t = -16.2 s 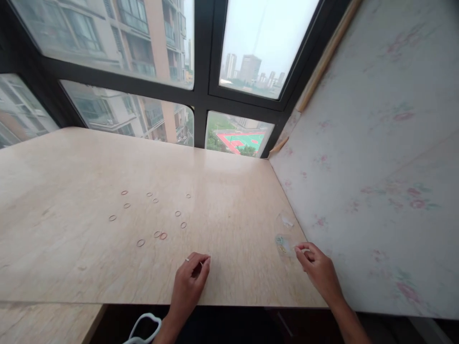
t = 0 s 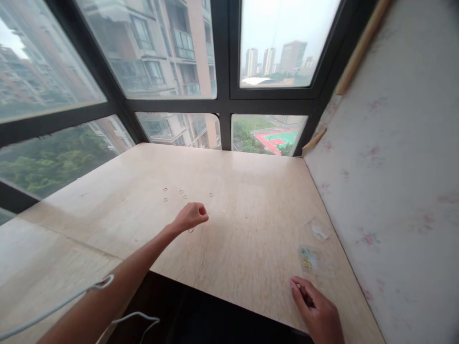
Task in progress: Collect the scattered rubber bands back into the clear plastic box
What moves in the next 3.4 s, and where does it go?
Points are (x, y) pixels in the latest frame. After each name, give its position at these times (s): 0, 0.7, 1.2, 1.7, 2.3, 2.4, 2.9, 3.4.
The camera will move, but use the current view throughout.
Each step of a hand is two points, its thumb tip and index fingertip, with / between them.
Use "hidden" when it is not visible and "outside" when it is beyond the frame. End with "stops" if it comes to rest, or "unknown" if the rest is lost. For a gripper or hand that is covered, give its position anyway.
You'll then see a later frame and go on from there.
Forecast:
pale rubber band: (184, 198) (184, 198) (184, 198) (184, 198) (184, 199) (187, 203) (227, 209) (320, 253)
left hand: (204, 217)/(203, 218) (320, 250)/(322, 248) (261, 230)/(262, 229) (220, 228)/(223, 228) (222, 233)/(221, 237) (222, 232)/(223, 235) (220, 228)/(225, 226) (222, 227)/(223, 225)
right hand: (292, 287)/(290, 283) (297, 282)/(291, 280) (296, 282)/(291, 281) (227, 228)/(230, 227) (183, 200)/(187, 199) (185, 204)/(190, 202) (227, 209)/(229, 210) (323, 253)/(326, 258)

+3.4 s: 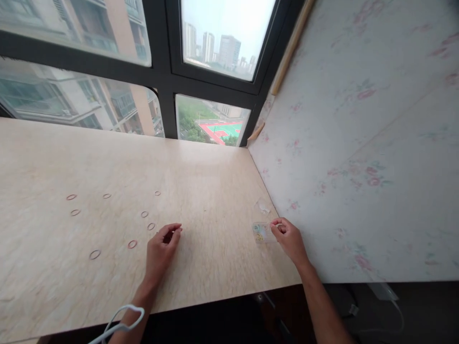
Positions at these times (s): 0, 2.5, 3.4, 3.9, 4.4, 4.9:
tan rubber band: (75, 212) (88, 225) (132, 214) (253, 222) hidden hidden
left hand: (179, 230)/(180, 227) (84, 228)/(82, 231) (132, 216)/(130, 219) (250, 224)/(249, 223) (264, 225)/(266, 223) (213, 239)/(220, 238)

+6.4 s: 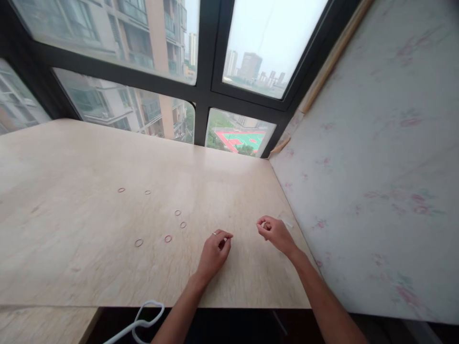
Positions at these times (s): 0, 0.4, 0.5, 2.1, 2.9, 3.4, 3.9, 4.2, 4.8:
pink rubber band: (257, 226) (295, 241) (298, 242) hidden hidden hidden hidden hidden hidden
light brown rubber band: (148, 192) (148, 192) (148, 192) (176, 204) hidden hidden hidden hidden hidden
red rubber band: (168, 239) (168, 239) (168, 239) (168, 239) (168, 239) (168, 239) (168, 239) (168, 243) (194, 241)
left hand: (228, 240)/(233, 239) (228, 237)/(232, 237) (229, 237)/(232, 237) (176, 204)/(174, 206) (293, 239)/(294, 242) (250, 244)/(255, 241) (237, 256)/(242, 250) stops
right hand: (259, 226)/(258, 229) (298, 240)/(296, 243) (300, 240)/(297, 242) unknown

